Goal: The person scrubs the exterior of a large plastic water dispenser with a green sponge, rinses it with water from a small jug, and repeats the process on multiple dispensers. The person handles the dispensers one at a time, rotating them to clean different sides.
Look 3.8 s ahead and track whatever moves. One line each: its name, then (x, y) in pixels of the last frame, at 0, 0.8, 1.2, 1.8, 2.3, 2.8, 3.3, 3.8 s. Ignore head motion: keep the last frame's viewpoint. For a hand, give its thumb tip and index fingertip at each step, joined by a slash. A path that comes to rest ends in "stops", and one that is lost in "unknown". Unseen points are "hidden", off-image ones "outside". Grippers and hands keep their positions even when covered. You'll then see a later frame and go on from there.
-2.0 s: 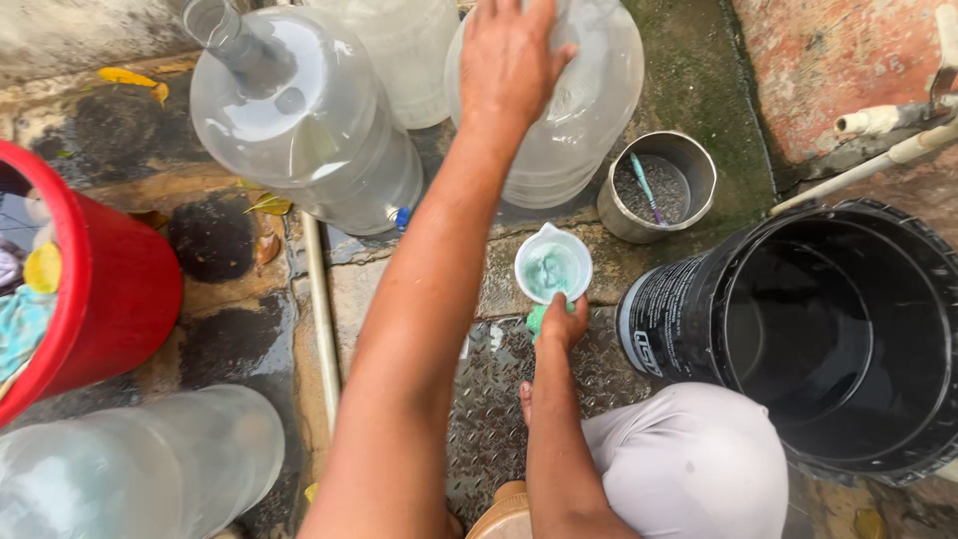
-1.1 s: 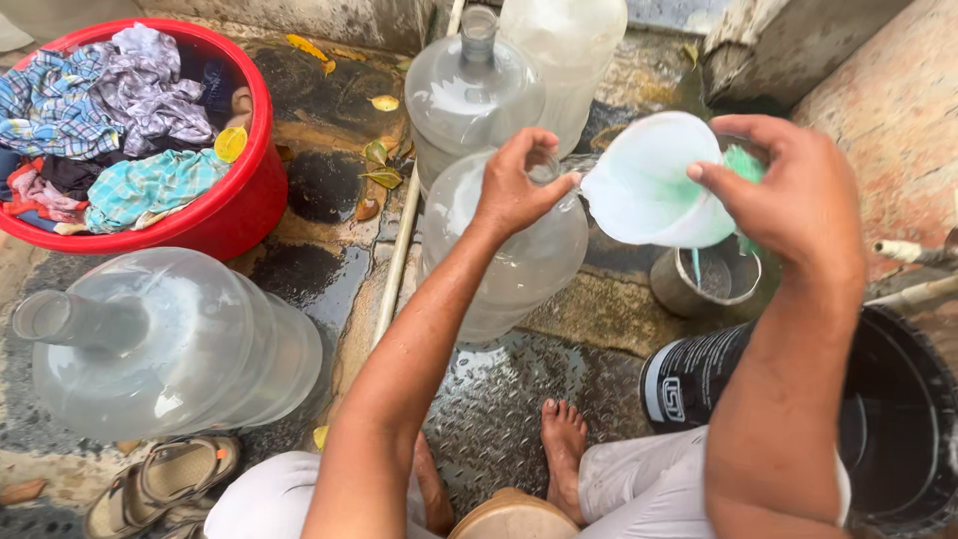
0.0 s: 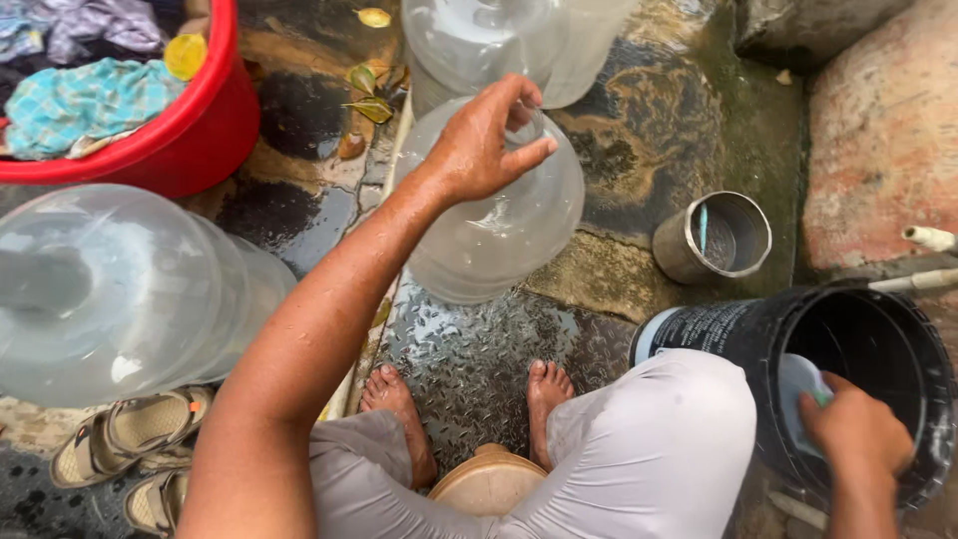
small white plastic jug: (805, 401) (916, 332) (717, 204) (581, 263) stops
green sponge: (822, 398) (934, 439) (759, 271) (599, 307) (569, 273) (525, 193) (599, 156) (528, 200)
left hand: (549, 149)/(532, 100) (533, 149)/(511, 91) (538, 148)/(516, 90) (534, 159)/(513, 100) (533, 159)/(510, 100) (509, 118)/(514, 89) (519, 116)/(525, 96) (534, 114)/(537, 94)
right hand: (808, 396)/(839, 374) (935, 383)/(924, 376) (763, 227)/(754, 217) (611, 264)/(646, 257) (554, 252)/(570, 231) (498, 217)/(521, 165) (583, 177)/(614, 133) (552, 185)/(550, 174)

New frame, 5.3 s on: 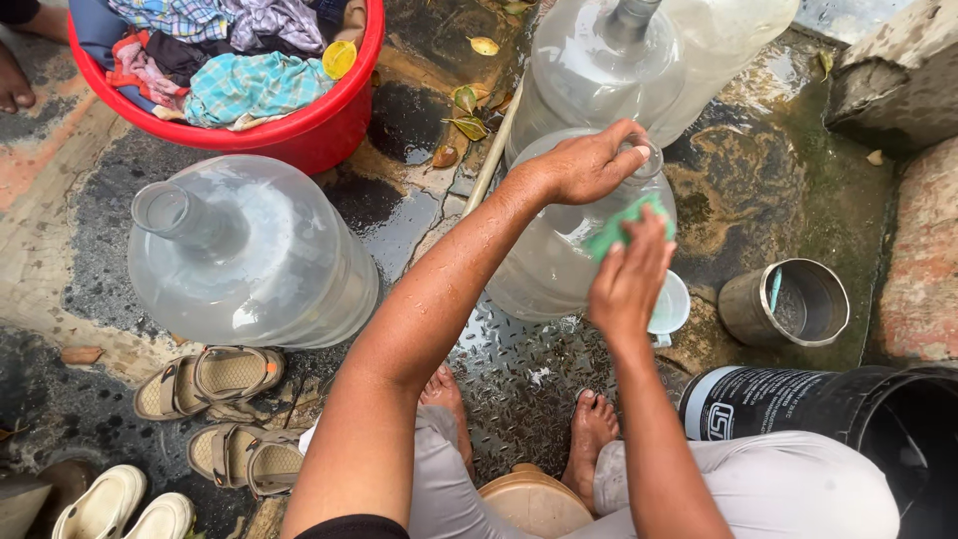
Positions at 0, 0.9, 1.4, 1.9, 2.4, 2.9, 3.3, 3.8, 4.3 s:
large clear plastic water dispenser bottle: (572, 232) (517, 252) (496, 278) (480, 280) (510, 250) (485, 256) (491, 253) (490, 261) (479, 274)
green sponge: (626, 228) (586, 238) (489, 241) (564, 255) (567, 300) (585, 292) (569, 236) (605, 244) (601, 303)
left hand: (643, 157)/(641, 141) (457, 261)/(462, 202) (398, 260)/(363, 208) (373, 225)/(339, 188) (378, 184)/(350, 153) (347, 202)/(319, 187) (359, 231)/(335, 207) (363, 225)/(335, 193) (348, 193)/(321, 189)
right hand: (620, 240)/(629, 214) (604, 258)/(596, 224) (529, 271)/(528, 238) (562, 279)/(563, 263) (605, 292)/(571, 276) (611, 282)/(582, 276) (562, 252)/(569, 228) (587, 248)/(603, 229) (620, 293)/(606, 286)

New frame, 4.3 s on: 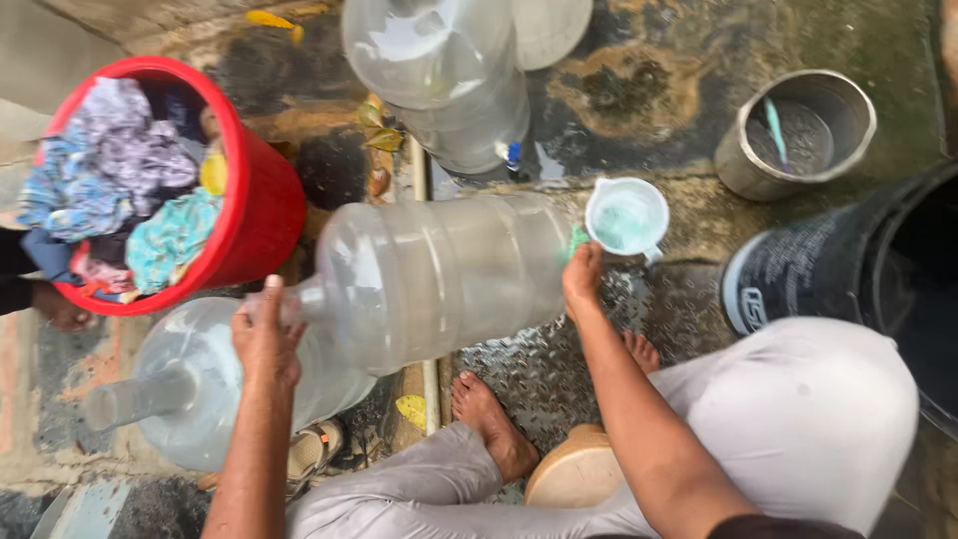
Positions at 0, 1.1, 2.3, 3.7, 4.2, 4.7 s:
large clear plastic water dispenser bottle: (442, 280) (421, 268) (438, 282) (412, 295) (407, 287) (416, 267)
green sponge: (576, 243) (446, 219) (465, 193) (461, 224) (536, 293) (551, 236)
left hand: (276, 284)/(259, 290) (304, 263)/(268, 250) (438, 234)/(395, 201) (310, 330)/(281, 308) (239, 296)/(220, 296) (265, 309)/(245, 304)
right hand: (587, 225)/(576, 222) (468, 264)/(464, 236) (460, 225)/(462, 178) (465, 263)/(444, 230) (549, 249)/(515, 252) (566, 215)/(547, 214)

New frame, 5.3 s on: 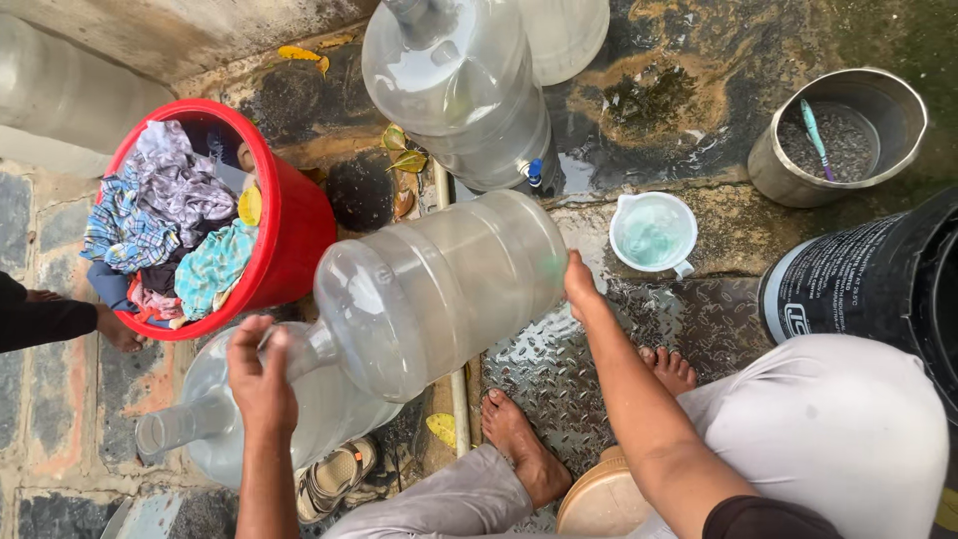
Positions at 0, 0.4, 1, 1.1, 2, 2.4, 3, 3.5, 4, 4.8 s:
large clear plastic water dispenser bottle: (434, 293) (448, 304) (445, 293) (447, 295) (454, 313) (458, 305) (453, 318) (450, 277) (454, 282) (450, 307)
green sponge: (551, 266) (574, 258) (479, 233) (534, 200) (564, 207) (629, 226) (530, 242) (581, 251) (560, 195) (441, 264)
left hand: (276, 342)/(259, 332) (293, 340)/(251, 313) (303, 343)/(285, 325) (304, 343)/(287, 325) (280, 321)/(285, 327) (291, 319)/(296, 325) (291, 328)/(293, 332) (325, 348)/(304, 319) (339, 388)/(329, 350) (323, 392)/(315, 337)
right hand: (567, 240)/(548, 248) (586, 217)/(557, 237) (476, 251)/(473, 224) (511, 214)/(513, 198) (577, 208)/(574, 191) (617, 211)/(621, 209) (535, 245)/(535, 235) (584, 235)/(585, 227) (527, 209)/(536, 184) (458, 286)/(456, 257)

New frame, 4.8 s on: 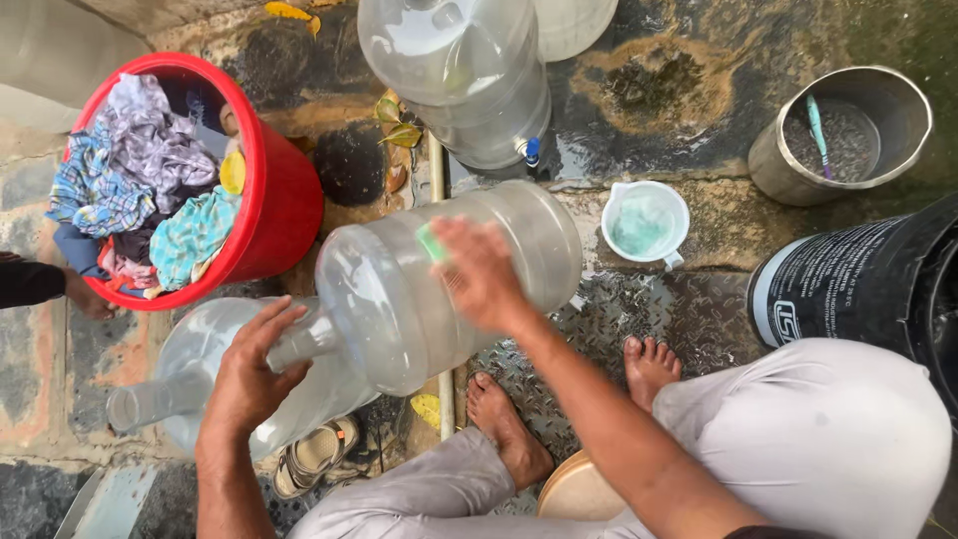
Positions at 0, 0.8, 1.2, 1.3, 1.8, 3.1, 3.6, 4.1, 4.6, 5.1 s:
large clear plastic water dispenser bottle: (442, 287) (449, 300) (440, 255) (441, 257) (432, 271) (427, 286) (423, 301) (415, 294) (419, 299) (434, 326)
green sponge: (434, 243) (566, 261) (559, 244) (556, 242) (530, 184) (619, 225) (374, 253) (418, 230) (534, 239) (535, 247)
left hand: (308, 368)/(301, 312) (261, 296)/(251, 302) (265, 287)/(229, 280) (276, 285)/(248, 278) (305, 328)/(272, 302) (271, 308)/(230, 288) (274, 331)/(242, 305) (257, 328)/(231, 314) (257, 327)/(235, 316) (271, 341)/(250, 320)
right hand: (451, 266)/(450, 237) (581, 217)/(561, 227) (596, 214)/(550, 219) (588, 212)/(559, 213) (505, 206)/(504, 200) (622, 220)/(630, 212) (426, 282)/(407, 249) (446, 257)/(450, 223) (533, 239)/(529, 229) (520, 224)/(528, 237)

